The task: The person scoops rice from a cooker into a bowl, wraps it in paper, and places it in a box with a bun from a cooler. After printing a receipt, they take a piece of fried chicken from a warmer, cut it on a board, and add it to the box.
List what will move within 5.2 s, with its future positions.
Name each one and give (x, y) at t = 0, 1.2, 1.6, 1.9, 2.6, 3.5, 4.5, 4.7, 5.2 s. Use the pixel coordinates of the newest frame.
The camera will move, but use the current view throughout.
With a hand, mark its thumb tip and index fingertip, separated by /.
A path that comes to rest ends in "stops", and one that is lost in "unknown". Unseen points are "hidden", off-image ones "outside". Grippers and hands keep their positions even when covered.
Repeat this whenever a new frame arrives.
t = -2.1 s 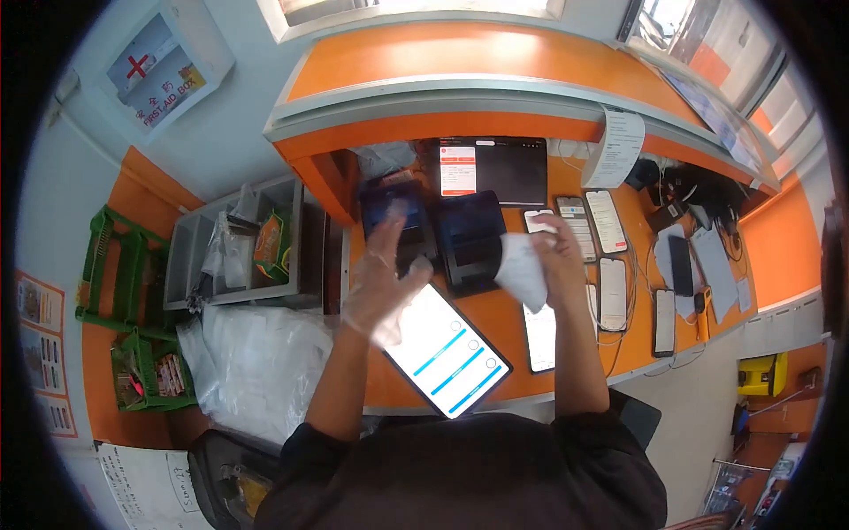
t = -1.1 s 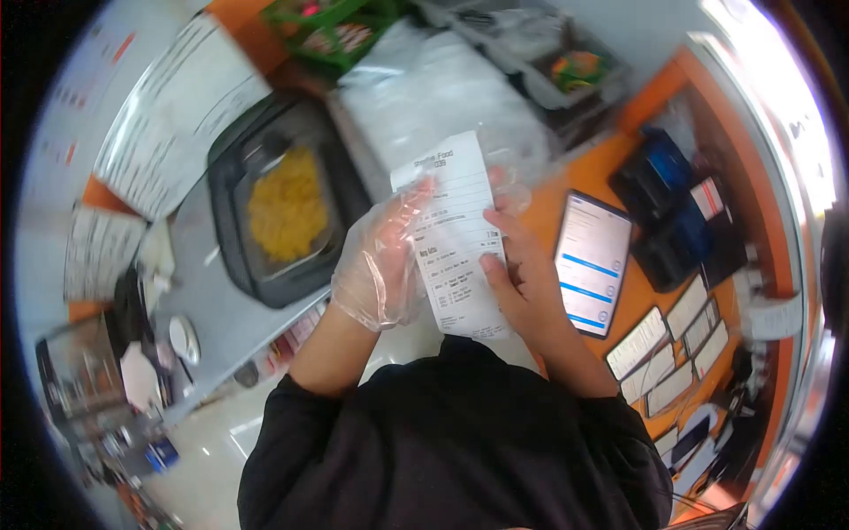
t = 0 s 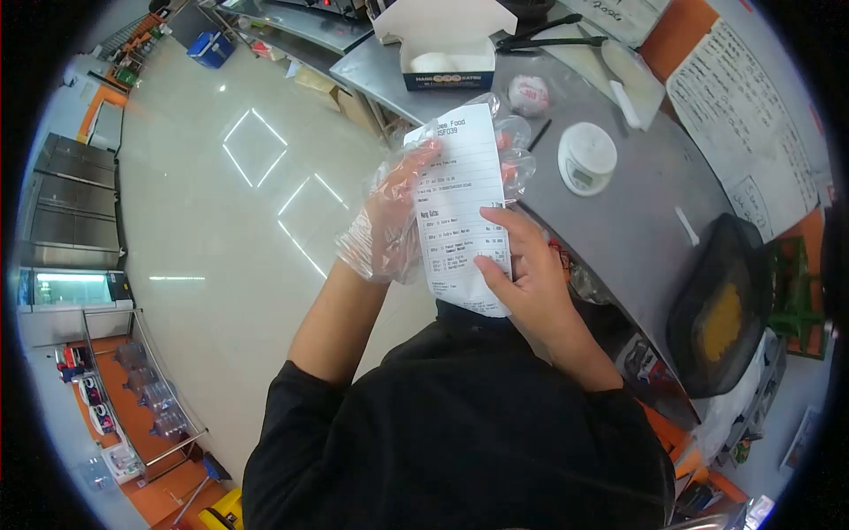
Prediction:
white printed receipt: (460, 212) (458, 156) (368, 93) stops
open paper meal box with rice: (447, 56) (420, 79) (422, 97) (356, 59) stops
small green sauce packet: hidden hidden hidden hidden (798, 245) (393, 22) hidden hidden hidden
left hand: (436, 138)/(475, 123) (396, 77)/(400, 74) (402, 108)/(415, 91) (485, 153)/(514, 141) (649, 205)/(664, 214) (369, 143)/(385, 124) (162, 107)/(158, 99) (157, 109)/(155, 106) (169, 36)/(174, 29)
right hand: (478, 262)/(480, 213) (451, 144)/(462, 120) (481, 150)/(496, 134) (744, 263)/(749, 254) (801, 256)/(801, 259) (374, 8)/(374, 4) (116, 31)/(115, 28) (134, 25)/(131, 23) outside

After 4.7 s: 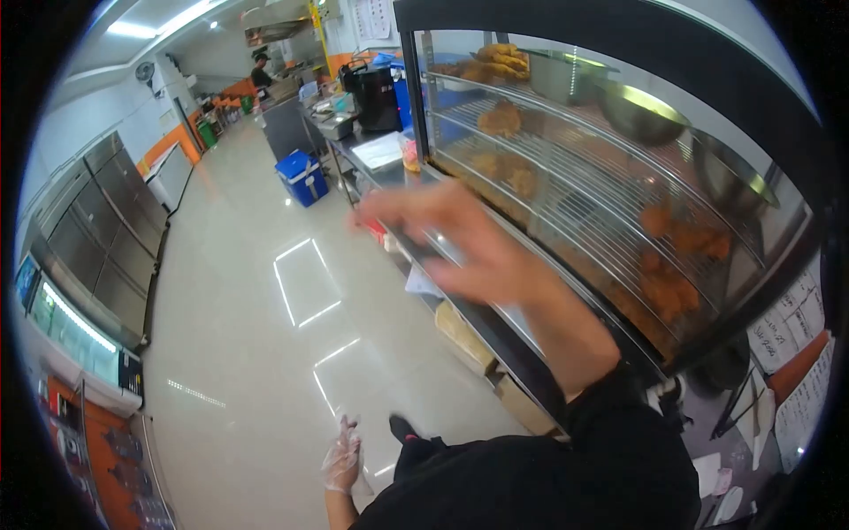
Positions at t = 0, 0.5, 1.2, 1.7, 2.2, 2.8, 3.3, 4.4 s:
sliding glass warmer door: (497, 139) (479, 111) (585, 151) (595, 168) (592, 167) (551, 135) (486, 106) hidden
piece of fried chicken: hidden (458, 67) (458, 67) (469, 58) (389, 97) (325, 138) (361, 183) (692, 431)
left hand: (357, 437)/(341, 414) (348, 208)/(356, 197) (457, 66)/(478, 64) (458, 71)/(477, 63) (440, 68)/(448, 57) (316, 143)/(322, 136) (363, 178)/(373, 181) (691, 406)/(700, 410)
right hand: (440, 270)/(426, 237) (447, 117)/(439, 101) (482, 153)/(483, 131) (498, 158)/(492, 148) (494, 157)/(490, 153) (456, 132)/(453, 123) (440, 131)/(441, 109) unknown

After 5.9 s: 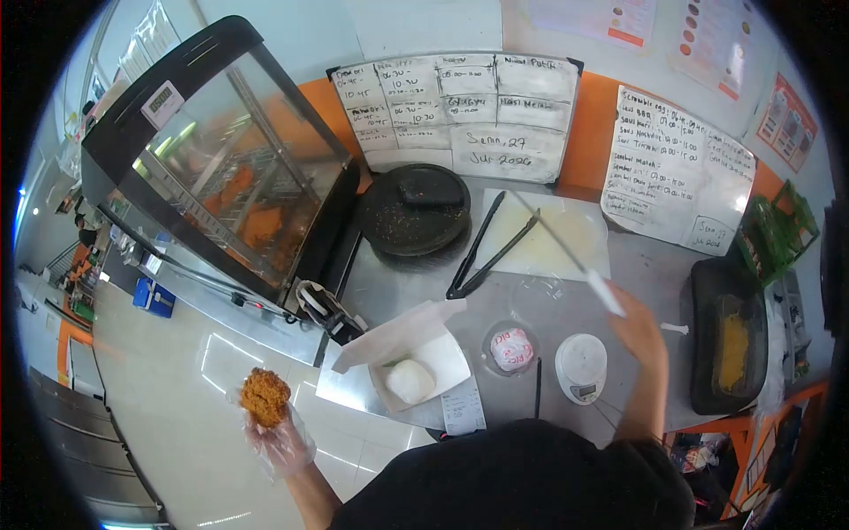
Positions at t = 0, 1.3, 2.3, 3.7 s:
piece of fried chicken: (265, 396) (271, 347) (244, 394) (533, 216)
white-handled knife: (570, 254) (410, 231) (410, 231) (608, 266)
black tongs: (488, 248) (488, 248) (502, 258) (456, 178)
white kitchen scale: (581, 367) (586, 366) hidden (639, 310)
clear plastic measuring cup: hidden (594, 345) (647, 279) (647, 279)
left hand: (247, 414)/(248, 387) (257, 359)/(263, 338) (230, 407)/(230, 385) (522, 198)/(522, 191)
right hand: (607, 320)/(601, 284) (567, 403)/(569, 393) (509, 271)/(506, 264) (612, 321)/(616, 304)

